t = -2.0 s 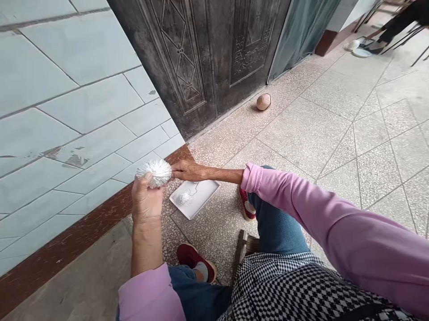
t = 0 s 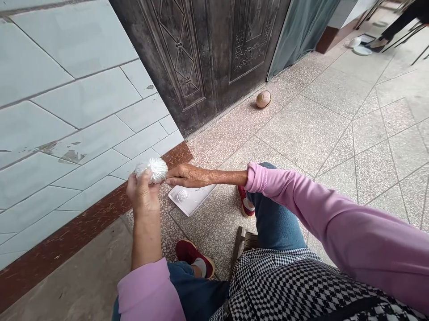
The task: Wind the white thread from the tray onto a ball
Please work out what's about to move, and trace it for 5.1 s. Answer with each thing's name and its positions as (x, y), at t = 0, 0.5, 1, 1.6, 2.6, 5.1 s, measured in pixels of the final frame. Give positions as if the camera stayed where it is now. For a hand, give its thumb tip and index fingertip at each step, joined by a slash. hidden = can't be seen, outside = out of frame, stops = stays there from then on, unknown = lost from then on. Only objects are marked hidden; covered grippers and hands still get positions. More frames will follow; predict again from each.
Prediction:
large white thread ball: (152, 170) (180, 171) (157, 165) (160, 168) (180, 170) (159, 168)
left hand: (152, 168)/(142, 171) (178, 173)/(171, 163) (160, 166)/(152, 166) (161, 165)/(154, 166) (185, 176)/(176, 162) (158, 167)/(156, 165)
right hand: (165, 183)/(173, 186) (168, 154)/(180, 156) unknown

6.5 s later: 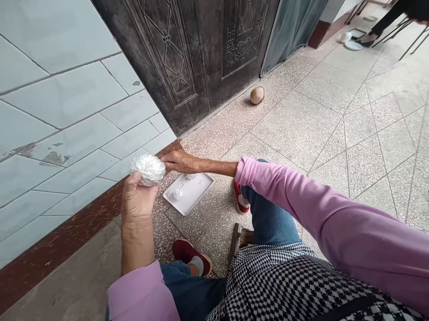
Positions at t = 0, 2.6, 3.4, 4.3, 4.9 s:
large white thread ball: (148, 169) (164, 172) (167, 173) (137, 170) (170, 172)
left hand: (142, 168)/(139, 163) (164, 174)/(159, 162) (172, 175)/(160, 164) (143, 170)/(128, 171) (170, 178)/(160, 165)

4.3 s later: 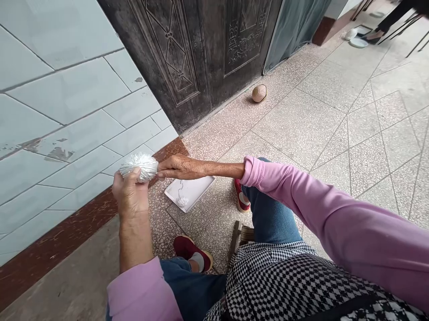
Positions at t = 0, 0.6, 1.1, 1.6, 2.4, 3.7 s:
large white thread ball: (139, 167) (171, 169) (137, 164) (166, 168) (140, 163) (144, 162)
left hand: (145, 166)/(130, 167) (171, 174)/(162, 162) (139, 166)/(130, 168) (171, 168)/(156, 161) (137, 166)/(132, 165) (137, 168)/(135, 161)

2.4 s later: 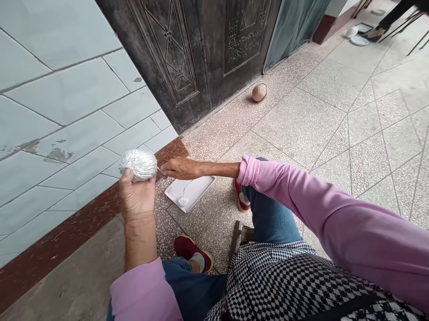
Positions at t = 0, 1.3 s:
right hand: (161, 174)/(169, 178) (157, 177)/(148, 166)

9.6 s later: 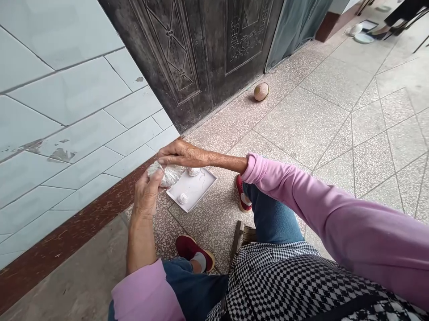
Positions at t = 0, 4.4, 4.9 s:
large white thread ball: (164, 174) (166, 166) (136, 168)
left hand: (165, 167)/(161, 166) (166, 169)/(159, 162) (135, 165)/(130, 166)
right hand: (157, 162)/(168, 166) (153, 156)/(167, 157) (160, 173)/(168, 178)

